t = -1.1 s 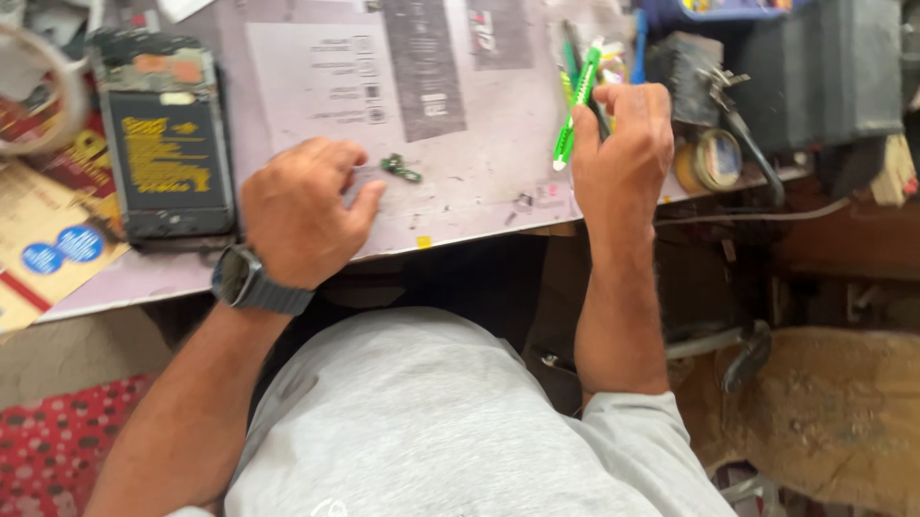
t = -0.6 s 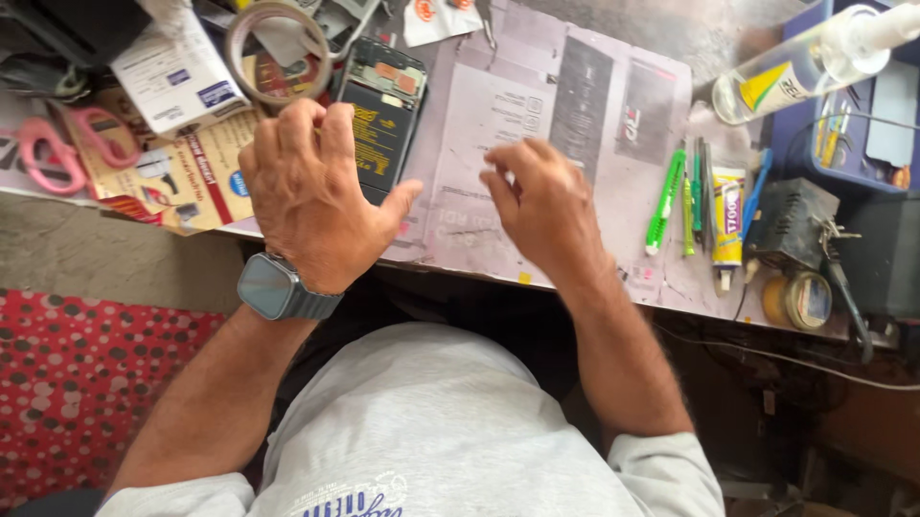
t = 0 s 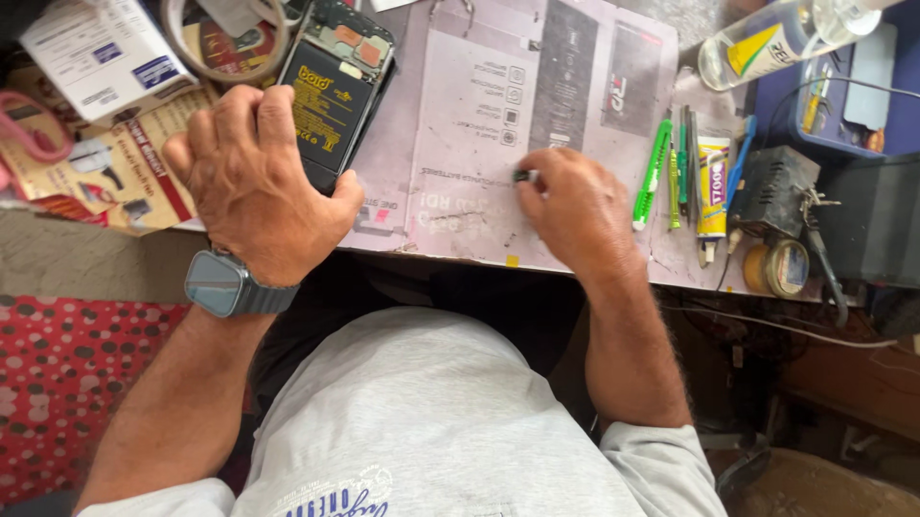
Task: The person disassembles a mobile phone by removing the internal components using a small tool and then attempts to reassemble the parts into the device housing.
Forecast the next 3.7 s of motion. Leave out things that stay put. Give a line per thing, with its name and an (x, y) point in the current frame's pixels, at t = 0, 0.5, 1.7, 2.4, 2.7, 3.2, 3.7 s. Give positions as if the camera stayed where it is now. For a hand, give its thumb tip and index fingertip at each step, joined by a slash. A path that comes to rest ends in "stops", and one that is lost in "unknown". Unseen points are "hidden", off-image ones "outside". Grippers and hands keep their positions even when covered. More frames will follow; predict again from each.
opened smartphone with black and yellow battery: (328, 98) (301, 100) (290, 89) (328, 77) (322, 72) (332, 74) (332, 74)
small green circuit board: (523, 175) hidden hidden (553, 174) stops
left hand: (335, 173)/(281, 103) (348, 165)/(283, 101) (347, 166)/(303, 119) (331, 160)/(312, 130) (326, 165)/(304, 120) (437, 181)/(402, 198) (457, 188)/(426, 186)
right hand: (524, 183)/(526, 169) (445, 170)/(456, 157) (419, 158)/(430, 161) (446, 145)/(460, 146) (463, 151)/(479, 150) (591, 169)/(605, 168) (636, 116)/(689, 87)

